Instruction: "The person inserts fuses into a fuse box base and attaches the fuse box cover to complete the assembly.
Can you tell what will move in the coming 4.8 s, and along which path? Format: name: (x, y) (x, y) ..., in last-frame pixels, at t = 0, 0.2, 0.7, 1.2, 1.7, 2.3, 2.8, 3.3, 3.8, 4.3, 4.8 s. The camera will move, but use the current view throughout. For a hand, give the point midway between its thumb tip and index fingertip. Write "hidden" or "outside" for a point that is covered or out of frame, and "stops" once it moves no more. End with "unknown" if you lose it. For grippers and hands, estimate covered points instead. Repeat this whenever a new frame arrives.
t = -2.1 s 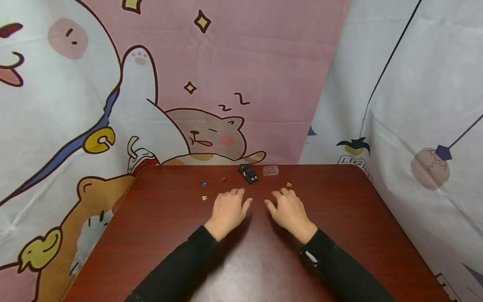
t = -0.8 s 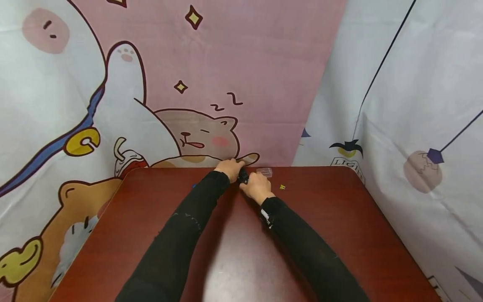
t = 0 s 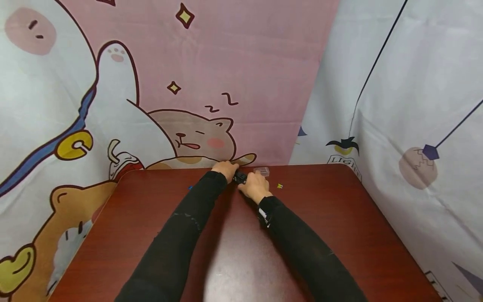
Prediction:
black fuse box base: (240, 178) (240, 179) (247, 195) (246, 210) (246, 214) stops
left hand: (232, 174) (232, 179) (237, 197) (236, 214) (235, 218) stops
right hand: (243, 185) (245, 188) (253, 199) (254, 213) (255, 216) (255, 217) (256, 213) (272, 188) (278, 184) stops

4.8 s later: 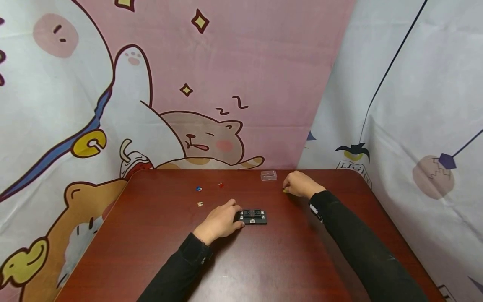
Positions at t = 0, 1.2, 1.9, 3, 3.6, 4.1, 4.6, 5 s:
right hand: (285, 191) (286, 190) (283, 191) (257, 209) stops

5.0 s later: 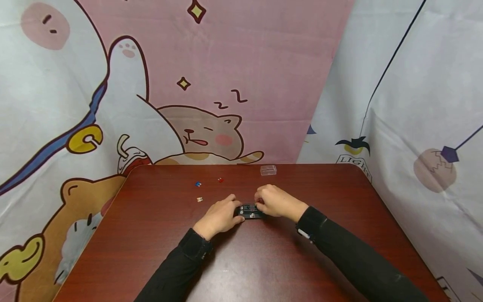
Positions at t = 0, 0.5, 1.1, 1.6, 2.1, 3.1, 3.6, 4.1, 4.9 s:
right hand: (255, 207) (255, 207) (255, 207) (256, 208) (255, 208) (257, 205) (263, 212) (259, 214) (259, 213)

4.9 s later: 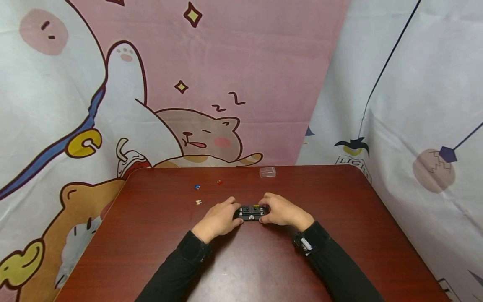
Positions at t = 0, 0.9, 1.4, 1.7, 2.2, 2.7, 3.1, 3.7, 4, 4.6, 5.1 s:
amber blade fuse: (198, 202) (198, 202) (200, 202) (200, 202) (201, 202) (201, 201) (202, 200) (211, 195) (220, 196) (240, 203) (246, 205)
left hand: (241, 216) (192, 202) (195, 205) (196, 205) (196, 202) (197, 202) (197, 205) (206, 198) (215, 198) (239, 206) (244, 207)

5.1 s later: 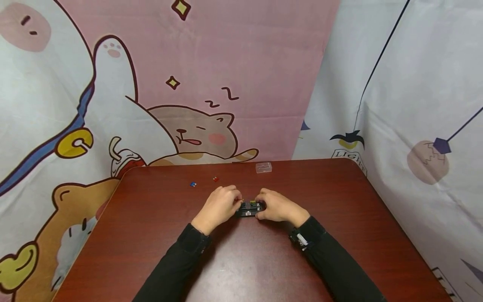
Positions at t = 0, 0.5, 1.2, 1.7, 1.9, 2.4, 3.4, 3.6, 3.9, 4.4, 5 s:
left hand: (240, 204) (241, 204) (242, 204) (242, 203) (243, 203) (242, 204) (231, 196) (218, 186) (212, 182) stops

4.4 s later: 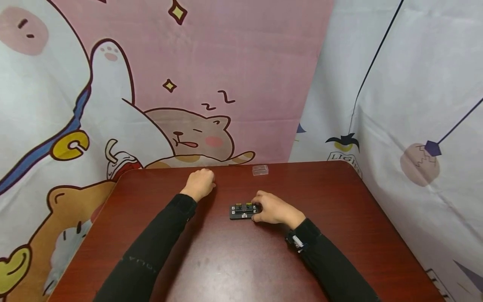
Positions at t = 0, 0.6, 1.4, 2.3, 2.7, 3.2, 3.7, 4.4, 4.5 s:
left hand: (211, 186) (211, 184) (210, 185) (210, 186) (209, 188) (209, 187) (213, 184) (232, 190) (233, 191)

